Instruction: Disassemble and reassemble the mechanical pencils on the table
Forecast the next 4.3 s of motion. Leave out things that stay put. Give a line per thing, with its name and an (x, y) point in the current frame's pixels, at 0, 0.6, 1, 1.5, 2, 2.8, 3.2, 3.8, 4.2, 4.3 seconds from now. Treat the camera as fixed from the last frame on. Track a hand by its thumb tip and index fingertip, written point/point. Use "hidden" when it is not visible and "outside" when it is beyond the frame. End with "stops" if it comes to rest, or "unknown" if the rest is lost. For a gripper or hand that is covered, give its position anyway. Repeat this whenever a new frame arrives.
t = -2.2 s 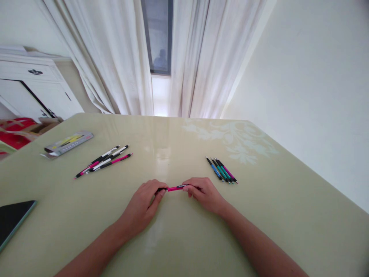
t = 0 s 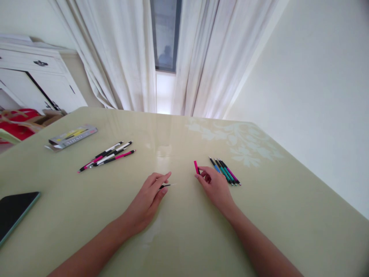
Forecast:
black pen grip section: (161, 187) (166, 193) (153, 182) (166, 195) (173, 198) (170, 192) (170, 193) (190, 173) (192, 172) (193, 171)
thin black refill: (167, 185) (174, 191) (181, 175) (174, 178) stops
left hand: (166, 188)/(173, 174) (170, 193)/(172, 193) (161, 179)/(162, 183) (170, 195)/(170, 197) (170, 199)/(173, 200) (171, 192)/(173, 190) (168, 194)/(173, 192) (165, 189)/(171, 185) (171, 201)/(182, 192) (173, 206)/(186, 192)
right hand: (196, 175)/(195, 172) (183, 191)/(182, 195) (192, 178)/(192, 185) (172, 199)/(170, 199) (173, 200)/(171, 200) (186, 178)/(187, 182) (178, 192)/(176, 191) (192, 178)/(190, 175) stops

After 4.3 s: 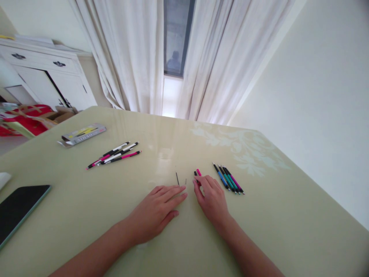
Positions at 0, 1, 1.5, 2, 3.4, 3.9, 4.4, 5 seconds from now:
black pen grip section: (197, 176) (197, 175) (197, 175) (197, 175) (195, 178) (201, 179) (201, 179) (195, 168)
thin black refill: (178, 180) (175, 185) (175, 188) (178, 188) (214, 166) (217, 170) (215, 171) (199, 164)
left hand: (175, 210)/(188, 196) (177, 207)/(177, 203) (169, 193)/(167, 194) (167, 190)/(165, 195) (198, 177)/(192, 173) (202, 182)/(202, 180) (205, 181)/(205, 179) (198, 171)/(197, 166)
right hand: (197, 181)/(194, 179) (191, 185)/(186, 185) (192, 184)/(186, 176) (191, 187)/(186, 187) (210, 170)/(209, 167) (208, 172)/(211, 174) (208, 173)/(210, 174) (201, 176)/(203, 172)

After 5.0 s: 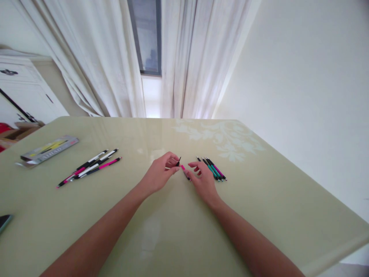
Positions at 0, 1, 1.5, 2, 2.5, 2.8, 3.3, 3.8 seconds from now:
black pen grip section: (176, 165) (165, 167) (168, 170) (172, 168) stops
thin black refill: (179, 160) (171, 167) hidden hidden hidden hidden hidden hidden
left hand: (181, 167)/(180, 162) (164, 168)/(171, 168) (174, 171)/(177, 175) (178, 169)/(180, 173) (180, 173)/(183, 175) (173, 164)/(169, 171) (175, 169)/(173, 169) (172, 164)/(166, 174)
right hand: (185, 171)/(187, 167) (184, 172)/(185, 171) (183, 175)/(184, 174) (183, 175)/(181, 172) (187, 174)/(182, 181) stops

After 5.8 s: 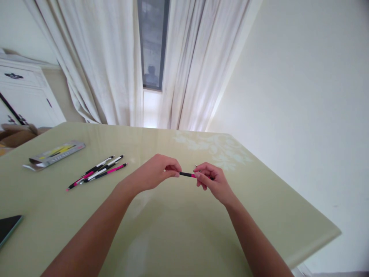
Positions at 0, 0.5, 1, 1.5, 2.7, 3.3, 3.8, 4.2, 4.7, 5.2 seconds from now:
pink pen barrel: (197, 176) (223, 171) (216, 177) stops
black pen grip section: (185, 174) (215, 167) (210, 169) stops
pink pen barrel: (116, 168) (121, 167) (125, 166) (186, 181) (191, 175) (185, 181) (185, 180) (185, 180) (185, 179) (191, 176)
black pen grip section: (101, 175) (127, 176) (150, 178) (172, 179) (179, 171) (171, 183) (172, 182) (172, 182) (172, 179) (161, 173)
right hand: (197, 172)/(196, 173) (221, 171)/(218, 170) (215, 171)/(215, 171) (192, 179)/(190, 182) (196, 175)/(194, 176) (190, 178)/(189, 180) (190, 178)/(189, 179) (189, 179)/(189, 180) (190, 179)/(190, 179) (194, 178)/(195, 179)

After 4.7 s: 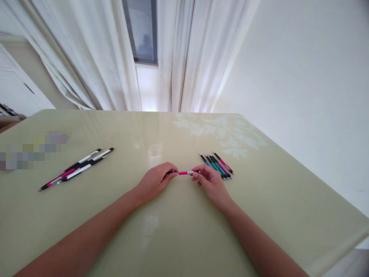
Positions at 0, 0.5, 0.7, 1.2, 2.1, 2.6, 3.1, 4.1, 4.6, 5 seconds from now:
pink pen barrel: (187, 172) (194, 169) (193, 170) stops
black pen grip section: (171, 172) (159, 163) (165, 167) (157, 164) (172, 182) (177, 178) (182, 175) (191, 175) stops
thin black refill: hidden (167, 162) (175, 166) (185, 171) (177, 188) stops
left hand: (176, 173)/(178, 174) (164, 163)/(166, 164) (173, 167)/(173, 167) (170, 161)/(168, 165) (182, 185)/(177, 184) (178, 175)/(183, 174) (181, 180)/(182, 168) (180, 180)/(179, 181) (174, 175)/(181, 176) (175, 175)/(181, 175)
right hand: (192, 173)/(193, 172) (198, 170)/(199, 171) (195, 175)/(195, 173) (195, 175)/(195, 178) (182, 183)/(180, 186) (185, 179)/(186, 183) (191, 177)/(191, 178) (195, 180)/(197, 181) stops

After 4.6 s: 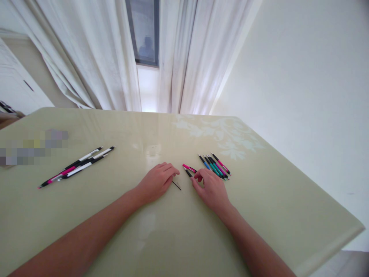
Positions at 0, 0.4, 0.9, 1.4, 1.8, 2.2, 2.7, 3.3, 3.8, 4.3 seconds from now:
thin black refill: (176, 185) (176, 185) (176, 185) (176, 185) (176, 185) (174, 188) (175, 187) (181, 181) (173, 162) (165, 169)
left hand: (173, 174)/(179, 176) (174, 174)/(179, 175) (174, 175)/(179, 176) (175, 175)/(179, 177) (175, 175)/(179, 176) (171, 177)/(179, 177) (171, 178)/(181, 180) (177, 176)/(177, 179) (172, 165)/(173, 166) (176, 172)/(171, 175)
right hand: (194, 178)/(196, 180) (193, 178)/(195, 181) (193, 178)/(195, 181) (193, 178)/(195, 181) (191, 178)/(194, 181) (185, 184)/(185, 184) (191, 180)/(191, 181) (193, 176)/(192, 178) (190, 181)/(186, 182) (188, 181)/(186, 181)

